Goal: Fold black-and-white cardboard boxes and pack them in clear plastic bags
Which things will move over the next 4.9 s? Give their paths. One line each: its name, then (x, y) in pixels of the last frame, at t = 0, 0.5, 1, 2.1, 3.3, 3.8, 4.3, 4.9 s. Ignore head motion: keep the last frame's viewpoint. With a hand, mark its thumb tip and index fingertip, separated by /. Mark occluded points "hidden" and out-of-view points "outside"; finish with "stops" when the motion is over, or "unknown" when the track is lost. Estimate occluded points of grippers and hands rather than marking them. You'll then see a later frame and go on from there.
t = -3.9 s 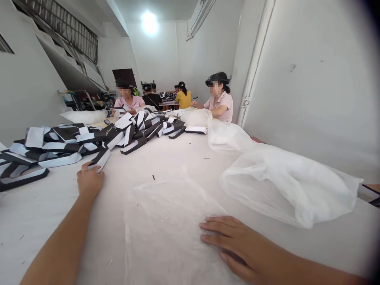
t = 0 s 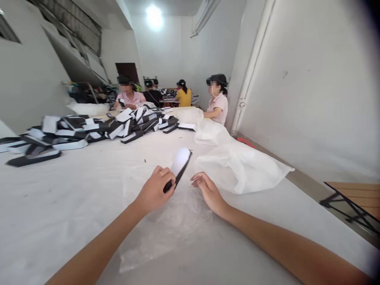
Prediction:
black-and-white cardboard box: (179, 168) (184, 191) (164, 194) (163, 131) hidden hidden hidden hidden
black-and-white cardboard box: hidden hidden hidden hidden (137, 134) (160, 145) (150, 185) (160, 221)
left hand: (173, 184)/(173, 187) (173, 207)/(175, 184) (168, 197)/(164, 188) (158, 195)/(170, 199) unknown
right hand: (197, 180)/(193, 179) (205, 175)/(189, 184) (178, 217)/(173, 193) (160, 132)/(163, 127) (136, 137)/(133, 132) (149, 134)/(147, 138) (136, 159)/(141, 165) (179, 189)/(176, 184)

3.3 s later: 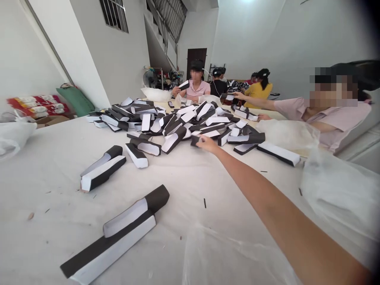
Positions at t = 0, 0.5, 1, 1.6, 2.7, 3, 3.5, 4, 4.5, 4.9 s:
black-and-white cardboard box: (199, 141) (242, 187) outside hidden hidden hidden hidden hidden hidden hidden
black-and-white cardboard box: (118, 235) (118, 235) (118, 235) (118, 235) (118, 235) (118, 235) (119, 234) outside outside outside
right hand: (197, 145)/(195, 137) (227, 159)/(220, 162) (220, 263)/(225, 275) unknown

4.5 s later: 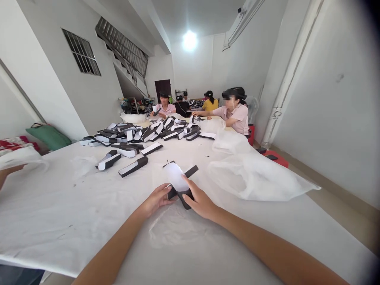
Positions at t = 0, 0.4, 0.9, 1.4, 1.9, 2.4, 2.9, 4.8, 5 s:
black-and-white cardboard box: (179, 183) (190, 172) (186, 168) (174, 183) (173, 187) (194, 152) (220, 236) (177, 168) (180, 167)
black-and-white cardboard box: (185, 177) (168, 173) (175, 194) (171, 196) (171, 196) (189, 160) (213, 253) (176, 174) (179, 173)
clear plastic bag: (181, 222) (181, 222) (181, 222) (181, 222) (181, 222) (181, 222) (181, 222) (182, 194) (186, 192)
left hand: (171, 186)/(176, 185) (160, 178)/(169, 181) (166, 187)/(175, 193) (164, 186)/(169, 201) (158, 180)/(162, 199) (157, 177)/(168, 178) (174, 204)/(180, 187) (180, 227)/(191, 217) (177, 224)/(188, 215)
right hand: (185, 194)/(182, 175) (190, 181)/(201, 163) (190, 186)/(191, 169) (188, 195)/(178, 179) (189, 199)/(178, 184) (200, 173)/(196, 154) (248, 279)/(229, 240) (170, 187)/(171, 173) unknown

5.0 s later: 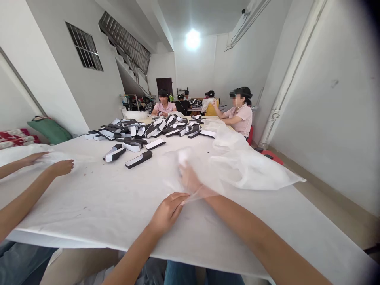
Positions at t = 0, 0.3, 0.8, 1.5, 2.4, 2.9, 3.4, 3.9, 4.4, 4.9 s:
black-and-white cardboard box: (182, 161) (187, 160) (194, 158) stops
black-and-white cardboard box: (181, 166) (185, 164) (192, 161) (193, 164) (193, 164) (193, 164) (193, 164) (193, 164) (193, 164) hidden
black-and-white cardboard box: (138, 160) (138, 160) (138, 160) (142, 156) (154, 154) (162, 153) (162, 159) (153, 208) (143, 217) (168, 177)
black-and-white cardboard box: (155, 144) (155, 144) (155, 144) (155, 144) (164, 143) (169, 142) (159, 149) (154, 177) (130, 178) (148, 191)
clear plastic bag: (191, 176) (193, 173) (193, 169) (194, 153) hidden hidden hidden (210, 164) stops
left hand: (183, 203)/(192, 197) (181, 203)/(191, 197) (162, 170)/(165, 164) (137, 161)/(132, 159) unknown

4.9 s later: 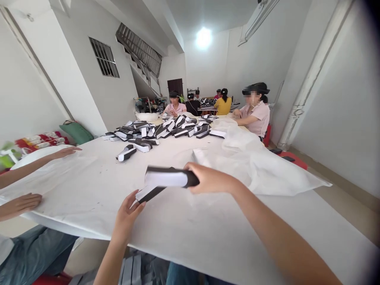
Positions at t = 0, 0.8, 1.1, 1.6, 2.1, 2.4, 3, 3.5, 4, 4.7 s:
black-and-white cardboard box: (172, 177) (197, 146) (186, 154) (198, 145) (187, 146) (186, 151) (202, 161) (198, 167) (200, 159) (234, 150)
black-and-white cardboard box: (151, 191) (190, 147) (178, 155) (179, 152) (179, 150) (177, 153) (192, 164) (189, 174) (190, 164) (224, 152)
clear plastic bag: (203, 168) (203, 168) (203, 168) (203, 168) (203, 168) (203, 168) (203, 168) (203, 168) (203, 168) (201, 175)
left hand: (144, 199)/(137, 189) (187, 171)/(187, 165) (180, 168)/(176, 160) (184, 169)/(180, 158) (187, 170)/(183, 158) (187, 171)/(185, 160) (200, 182)/(199, 168) (194, 177)/(196, 171) (194, 177)/(191, 166) (196, 179)/(200, 174)
right hand: (190, 192)/(184, 177) (191, 156)/(197, 153) (183, 167)/(191, 158) (197, 152)/(200, 146) (188, 162)/(192, 149) (186, 166)/(189, 154) (201, 178)/(207, 163) (201, 180)/(203, 167) (203, 180)/(210, 162) (232, 167)/(243, 153)

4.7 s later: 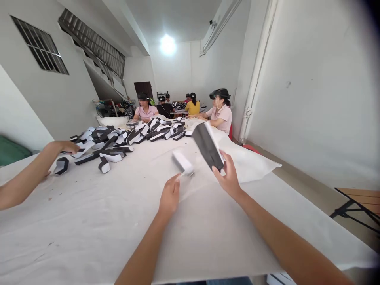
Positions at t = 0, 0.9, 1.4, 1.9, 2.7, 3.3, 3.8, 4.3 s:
black-and-white cardboard box: (213, 146) (175, 175) (176, 169) (178, 164) stops
black-and-white cardboard box: (205, 150) (172, 179) (174, 172) (176, 167) stops
clear plastic bag: (189, 176) (177, 171) (182, 171) (181, 177) stops
left hand: (181, 181)/(184, 175) (185, 188)/(192, 174) (188, 193)/(193, 188) (181, 184)/(187, 180) (164, 186)/(165, 179) (164, 187)/(165, 181) (164, 188)/(166, 181) (137, 176)/(138, 167)
right hand: (214, 163)/(221, 148) (184, 190)/(182, 182) unknown

